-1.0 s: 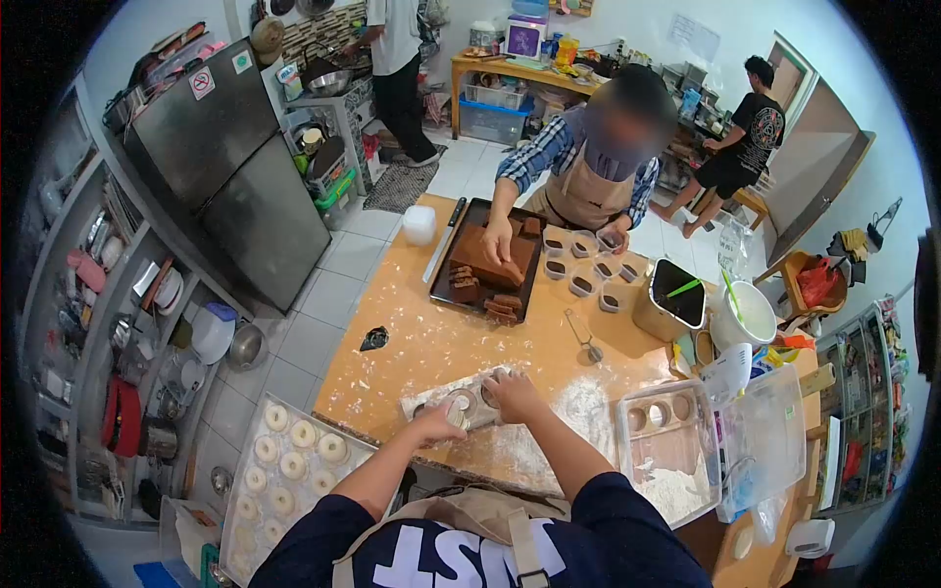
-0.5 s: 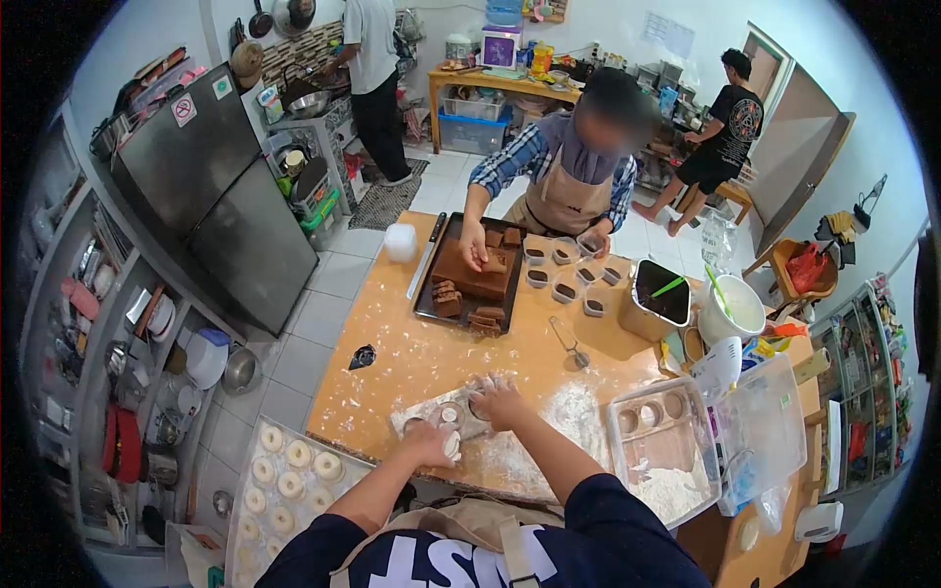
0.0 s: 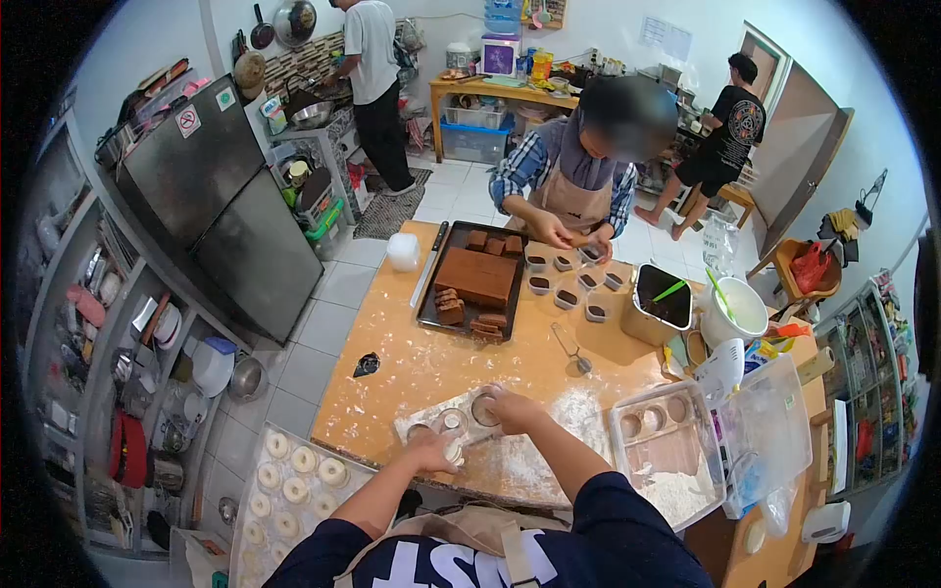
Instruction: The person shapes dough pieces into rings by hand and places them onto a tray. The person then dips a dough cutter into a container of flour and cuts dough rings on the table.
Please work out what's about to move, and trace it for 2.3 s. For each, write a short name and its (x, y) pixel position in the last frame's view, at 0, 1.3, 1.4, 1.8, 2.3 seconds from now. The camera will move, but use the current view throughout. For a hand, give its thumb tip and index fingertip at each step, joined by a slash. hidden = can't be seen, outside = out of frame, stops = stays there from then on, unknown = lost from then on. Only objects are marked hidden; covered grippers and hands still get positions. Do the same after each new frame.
floured rectangular mold with round holes: (451, 419) (579, 435) (617, 439) (684, 439) (665, 415)
small white round dough cutter: (454, 447) (561, 462) (602, 467) (674, 459) (664, 437)
left hand: (456, 474)/(460, 431) (546, 487)/(582, 444) (584, 491)/(622, 452) (666, 481)/(682, 447) (664, 459)/(666, 421)
right hand: (500, 432)/(486, 407) (612, 468)/(624, 446) (645, 477)/(657, 457) (704, 472)/(714, 453) (694, 422)/(686, 411)

